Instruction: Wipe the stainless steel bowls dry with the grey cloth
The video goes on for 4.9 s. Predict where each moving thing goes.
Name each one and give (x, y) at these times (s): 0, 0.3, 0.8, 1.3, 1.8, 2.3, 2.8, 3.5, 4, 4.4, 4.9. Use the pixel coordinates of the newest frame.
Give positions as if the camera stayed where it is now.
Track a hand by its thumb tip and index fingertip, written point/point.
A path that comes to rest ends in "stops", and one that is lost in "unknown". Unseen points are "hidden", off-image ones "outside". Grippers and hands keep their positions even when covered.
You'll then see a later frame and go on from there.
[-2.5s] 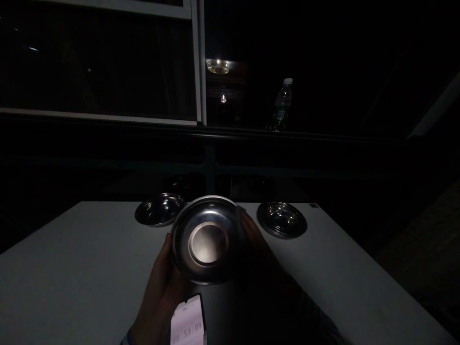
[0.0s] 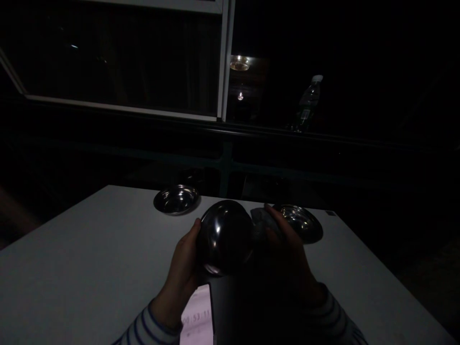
stainless steel bowl: (225, 238) (221, 228) (231, 212) (232, 214) (232, 218) (228, 213) (226, 204) (219, 198) (217, 195) (220, 198) (216, 197)
grey cloth: (264, 226) (263, 230) (255, 203) hidden hidden hidden hidden hidden hidden hidden hidden
left hand: (207, 220)/(214, 226) (202, 212)/(208, 211) (212, 195)/(218, 197) (217, 198)/(223, 201) (218, 200)/(223, 206) (208, 202)/(215, 201) (202, 201)/(209, 196) (193, 195)/(201, 191) (190, 195)/(197, 189) stops
right hand: (267, 226)/(262, 206) (267, 225)/(259, 211) (259, 214)/(256, 199) (234, 221)/(231, 203) (230, 228)/(227, 212) (223, 238)/(218, 223) (214, 245)/(211, 227) (214, 241)/(211, 224) (218, 238)/(215, 223) (219, 239)/(216, 224) (222, 237)/(219, 222)

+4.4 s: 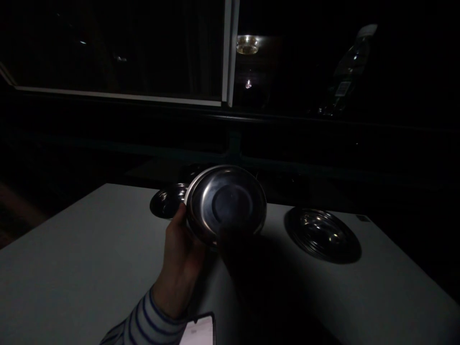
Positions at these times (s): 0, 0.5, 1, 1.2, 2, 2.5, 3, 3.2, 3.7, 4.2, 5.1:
stainless steel bowl: (226, 206) (221, 204) (219, 204) (219, 204) (228, 210) (225, 210) (234, 217) (238, 221) (239, 229) stops
right hand: (223, 269)/(219, 247) (227, 266)/(223, 244) (227, 264)/(223, 243) (229, 259)/(225, 237) (219, 269)/(216, 247) (223, 266)/(219, 245) (217, 273)/(214, 249) (217, 273)/(213, 249) (236, 251)/(226, 232) (234, 249)/(227, 234) (233, 251)/(224, 237)

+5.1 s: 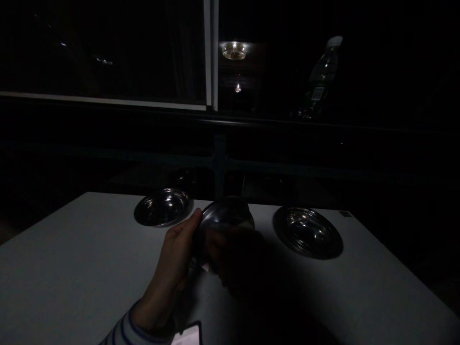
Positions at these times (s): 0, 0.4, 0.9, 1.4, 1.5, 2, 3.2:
grey cloth: (221, 235) (241, 225) (269, 211) (235, 224) (249, 216) (236, 231) hidden
left hand: (205, 212)/(210, 228) (203, 210)/(209, 222) (193, 210)/(203, 209) (195, 213)/(206, 213) (197, 213)/(208, 213) (199, 215)/(208, 215) unknown
right hand: (216, 255)/(208, 241) (224, 249)/(217, 233) (276, 230)/(265, 211) (242, 245)/(231, 228) (247, 242)/(237, 224) (239, 244)/(229, 225) (221, 259)/(204, 244)

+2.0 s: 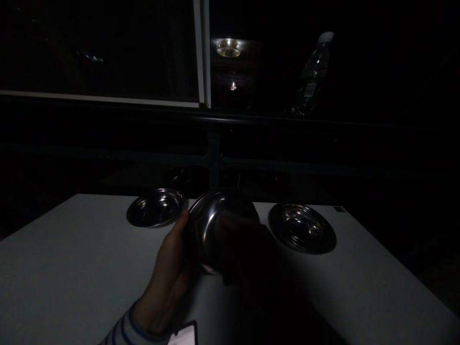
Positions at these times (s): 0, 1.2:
right hand: (233, 242)/(222, 224) (215, 258)/(197, 244)

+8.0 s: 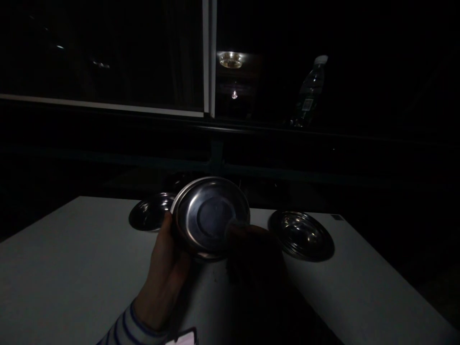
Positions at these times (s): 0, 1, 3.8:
stainless steel bowl: (211, 218) (230, 240) (233, 237)
grey cloth: (236, 231) (258, 219) hidden
left hand: (180, 213)/(190, 206) (202, 215)/(213, 219) (198, 218)/(209, 216)
right hand: (239, 248)/(232, 230) (268, 234)/(260, 220) (227, 267)/(215, 250)

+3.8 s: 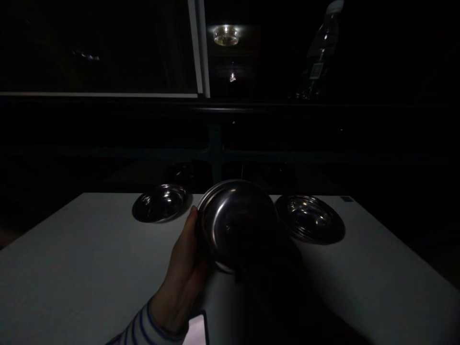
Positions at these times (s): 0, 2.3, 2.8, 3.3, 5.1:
stainless steel bowl: (236, 225) (229, 220) (225, 220) (228, 221) (233, 223)
left hand: (198, 208)/(209, 205) (192, 209)/(200, 206) (189, 207)/(202, 204) (188, 210)/(201, 206) (198, 211)/(208, 209)
right hand: (230, 256)/(216, 240) (239, 274)/(228, 249) (229, 269)/(219, 251) (230, 267)/(219, 251) (235, 269)/(219, 252)

